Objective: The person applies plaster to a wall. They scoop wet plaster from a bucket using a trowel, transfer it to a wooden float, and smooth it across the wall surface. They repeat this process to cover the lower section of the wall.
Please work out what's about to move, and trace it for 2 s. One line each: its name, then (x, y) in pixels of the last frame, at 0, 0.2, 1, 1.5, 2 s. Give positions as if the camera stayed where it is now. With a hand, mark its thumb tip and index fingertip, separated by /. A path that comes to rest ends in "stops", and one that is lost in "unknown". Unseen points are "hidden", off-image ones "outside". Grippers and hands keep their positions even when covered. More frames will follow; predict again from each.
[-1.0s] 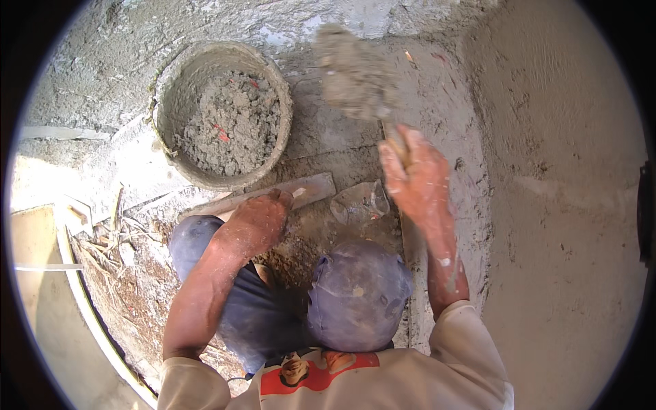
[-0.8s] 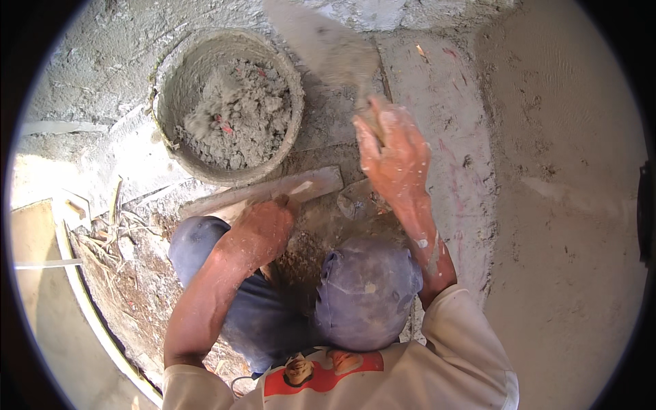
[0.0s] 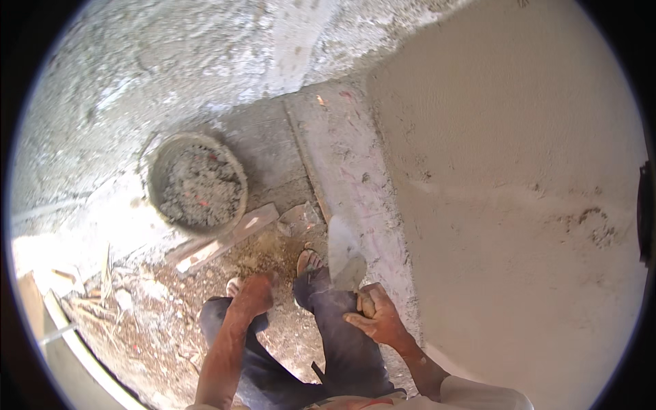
metal trowel: (347, 261) (331, 310) (320, 361) (289, 377) hidden
left hand: (267, 295)/(271, 284) (285, 335)/(285, 318) outside outside outside
right hand: (348, 314)/(358, 299) (355, 349)/(365, 329) (348, 380)/(350, 363) (317, 399)/(319, 384) (315, 386)/(320, 375)

